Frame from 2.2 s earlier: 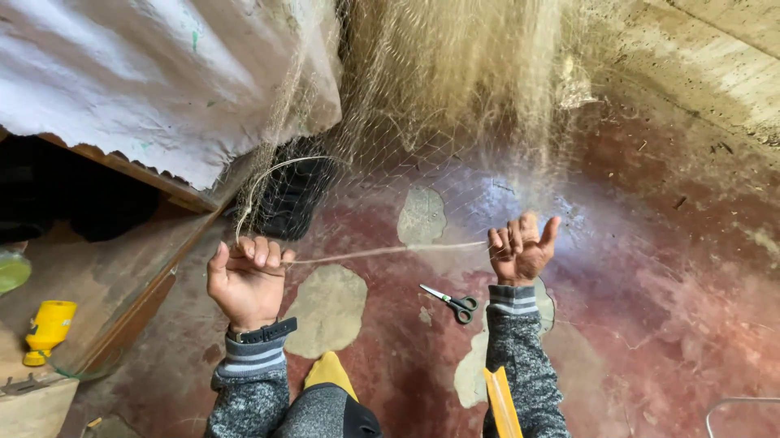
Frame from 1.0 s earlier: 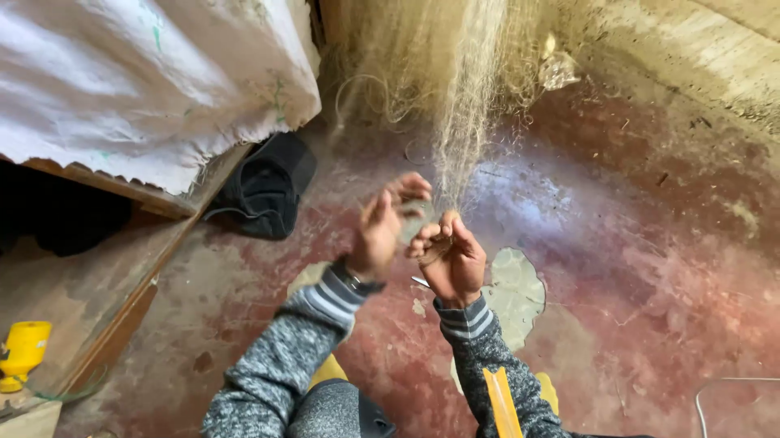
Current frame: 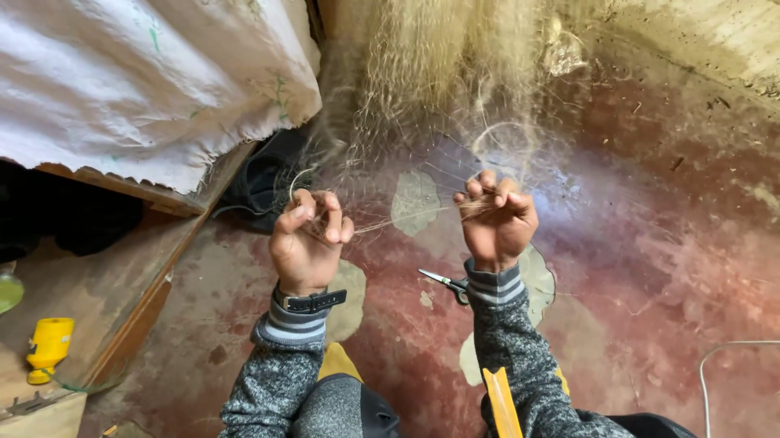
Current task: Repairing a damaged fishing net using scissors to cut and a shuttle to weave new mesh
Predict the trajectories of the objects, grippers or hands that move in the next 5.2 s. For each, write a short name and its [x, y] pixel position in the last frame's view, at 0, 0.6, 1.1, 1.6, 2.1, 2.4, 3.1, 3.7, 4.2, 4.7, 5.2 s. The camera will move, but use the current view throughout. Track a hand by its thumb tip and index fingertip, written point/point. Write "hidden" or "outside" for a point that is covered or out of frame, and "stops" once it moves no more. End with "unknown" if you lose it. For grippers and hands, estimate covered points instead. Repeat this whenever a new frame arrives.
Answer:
pale nylon fishing net: [445, 85] [456, 85] [439, 88] [444, 87] [442, 91] [438, 91] [431, 92] [399, 98] [400, 99] [389, 104] [388, 106]
left hand: [307, 209]/[310, 217] [367, 216]/[388, 208] [313, 196]/[328, 206] [356, 207]/[363, 202] [340, 198]/[324, 210] [344, 197]/[349, 178] [364, 195]/[369, 199] [351, 201]/[363, 206] [345, 201]/[356, 207] [344, 211]/[354, 216] [330, 207]/[342, 214]
right hand: [510, 196]/[501, 207] [530, 199]/[521, 211] [534, 198]/[524, 210] [535, 198]/[525, 210] [534, 197]/[522, 209] [523, 193]/[510, 199] [527, 181]/[509, 181] [411, 189]/[398, 180] [396, 190]/[390, 196] [407, 185]/[397, 183] [396, 193]/[393, 198]

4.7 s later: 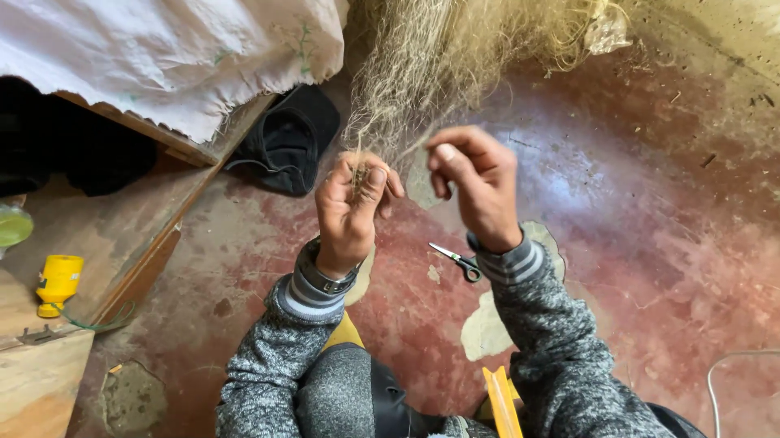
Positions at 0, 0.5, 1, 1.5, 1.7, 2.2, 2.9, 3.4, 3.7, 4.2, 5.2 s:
pale nylon fishing net: [439, 55] [436, 57] [441, 60] [446, 56] [442, 53] [436, 51] [441, 54] [457, 61] [455, 62] [457, 61] [486, 54]
black-handled scissors: [459, 260] [459, 260] [459, 260] [459, 260] [459, 260] [457, 258] [490, 206] [468, 184] [460, 184] [462, 182] [517, 237]
left hand: [377, 169]/[386, 175] [363, 163]/[373, 173] [365, 159]/[373, 167] [367, 163]/[375, 171] [358, 164]/[366, 171] [347, 162]/[357, 168] [363, 180]/[372, 189] [390, 192]/[397, 203] [390, 192]/[397, 203] [393, 193]/[401, 201] [377, 165]/[384, 171]
right hand: [446, 147]/[435, 145] [432, 155]/[428, 161] [437, 146]/[429, 155] [462, 168]/[460, 178] [486, 163]/[479, 168] [479, 285]/[468, 257] [494, 224]/[496, 193] [475, 193]/[478, 168] [470, 193]/[469, 171] [473, 189]/[470, 170] [521, 259]/[529, 246]

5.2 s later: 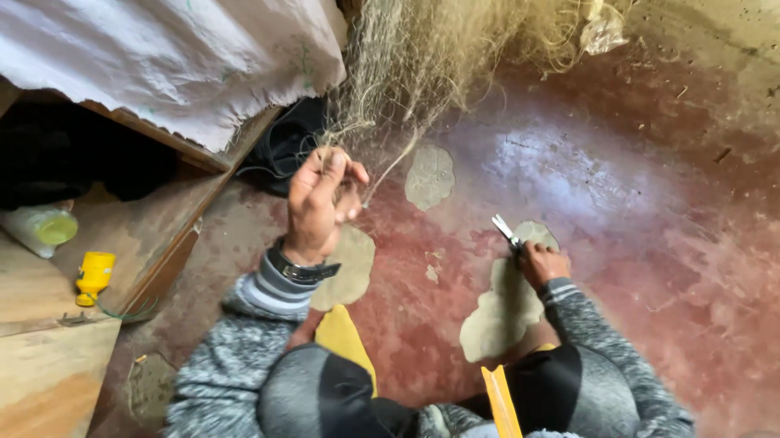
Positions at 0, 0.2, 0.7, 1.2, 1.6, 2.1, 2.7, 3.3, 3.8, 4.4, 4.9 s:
pale nylon fishing net: [427, 55] [435, 70] [439, 87] [413, 143] [395, 190] [416, 210] [448, 215] [408, 207] [372, 182] [449, 177] [440, 165]
orange netting shuttle: [501, 403] [501, 403] [501, 403] outside [591, 395] outside [499, 197] [487, 182] [495, 187] [507, 195] [495, 195]
left hand: [337, 158]/[344, 164] [341, 150]/[349, 158] [347, 140]/[351, 149] [346, 154]/[346, 163] [327, 171]/[336, 179] [331, 179]/[340, 177] [382, 207]/[393, 207] [358, 227]/[369, 228] [330, 216]/[324, 223] [408, 221]/[404, 227] [423, 203]/[424, 196]
right hand: [520, 262]/[527, 249] [523, 251]/[528, 241] [571, 139]/[576, 129] outside outside outside [491, 303]/[473, 290] [442, 250]/[442, 256] [416, 240]/[417, 248] [498, 245]/[494, 245] [473, 247]/[466, 246]

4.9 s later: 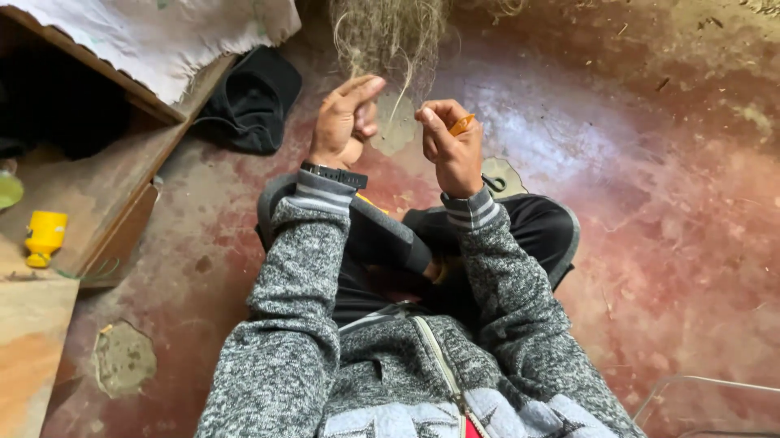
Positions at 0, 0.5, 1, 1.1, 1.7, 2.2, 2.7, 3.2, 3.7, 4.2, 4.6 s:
pale nylon fishing net: [390, 39] [329, 12] outside outside outside outside outside outside outside outside outside
black-handled scissors: [492, 183] [492, 183] [492, 183] [492, 183] [492, 183] [492, 183] [477, 171] [464, 161] [426, 132] [358, 269] [385, 279]
orange netting shuttle: [459, 127] [389, 116] [418, 116] [419, 115] [407, 103] [398, 104] [443, 106] [437, 125] [432, 138] [416, 203] [399, 275]
left hand: [378, 84]/[379, 78] [301, 70]/[304, 75] [329, 42]/[321, 54] [336, 42]/[329, 48] [316, 58]/[319, 59] [306, 62]/[310, 62] [349, 76]/[348, 81] [293, 55]/[300, 58] [284, 59]/[293, 61] [286, 52]/[294, 59] [290, 53]/[296, 56]
right hand: [426, 110]/[421, 116] [360, 102]/[361, 108] [389, 105]/[389, 110] [389, 103]/[391, 109] [380, 92]/[381, 100] [369, 96]/[371, 104] [419, 94]/[416, 80] [467, 169]/[473, 169] [422, 143]/[426, 139] [356, 259]/[344, 282] [390, 280]/[363, 281]

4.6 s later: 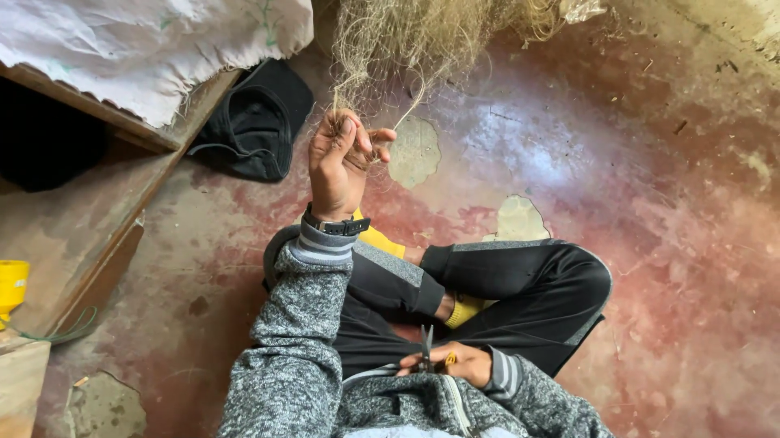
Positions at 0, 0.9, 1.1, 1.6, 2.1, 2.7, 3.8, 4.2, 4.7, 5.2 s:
pale nylon fishing net: [414, 39] [407, 42] [406, 43] [413, 48] [401, 49] [403, 46] [409, 32] [405, 32] stops
black-handled scissors: [427, 354] [386, 402] [387, 375] [445, 227] [426, 181] [423, 176] [443, 188] [441, 203] stops
orange netting shuttle: [450, 360] [419, 379] [408, 374] [426, 300] [450, 201] [446, 197] hidden hidden hidden [493, 200]
left hand: [350, 126]/[357, 130] [350, 128]/[355, 127] [346, 129]/[352, 129] [360, 134]/[370, 137] [358, 137]/[369, 141] [358, 138]/[367, 142] [326, 118]/[333, 126] [319, 116]/[324, 125] stops
right hand: [445, 372]/[405, 361] [406, 398]/[378, 396] [418, 387]/[384, 378] [457, 267]/[436, 232] [429, 210]/[418, 184] [426, 201]/[415, 176] [445, 202]/[452, 195] [445, 192]/[447, 179] [439, 218]/[432, 200] [501, 168]/[473, 190]

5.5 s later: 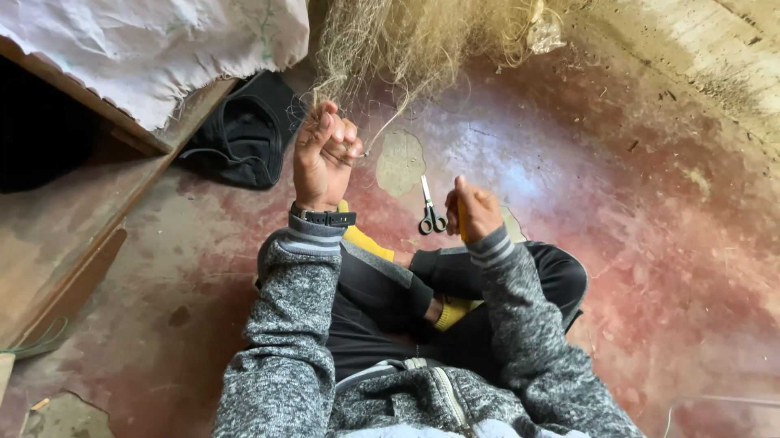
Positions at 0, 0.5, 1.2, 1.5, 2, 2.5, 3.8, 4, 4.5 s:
pale nylon fishing net: [402, 43] [412, 46] [358, 60] [369, 59] [368, 66] [362, 66] [374, 69] [370, 70] [382, 68]
orange netting shuttle: [462, 219] [447, 155] [408, 56] [425, 41] [416, 43] [403, 45] [404, 47] [393, 48] [439, 42]
left hand: [328, 116]/[333, 108] [334, 119]/[344, 111] [332, 141]/[351, 129] [354, 146]/[354, 131] [365, 151]/[356, 142] [377, 154]/[365, 143] [382, 162]/[366, 150] [387, 169]/[369, 152] [381, 158]/[363, 155]
right hand: [460, 177]/[444, 200] [446, 148]/[438, 139] [409, 42]/[403, 36] [433, 25]/[426, 22] [426, 22]/[412, 15] [413, 23]/[402, 19] [430, 14]/[419, 14] [416, 10]/[404, 19] [470, 12]/[457, 5]

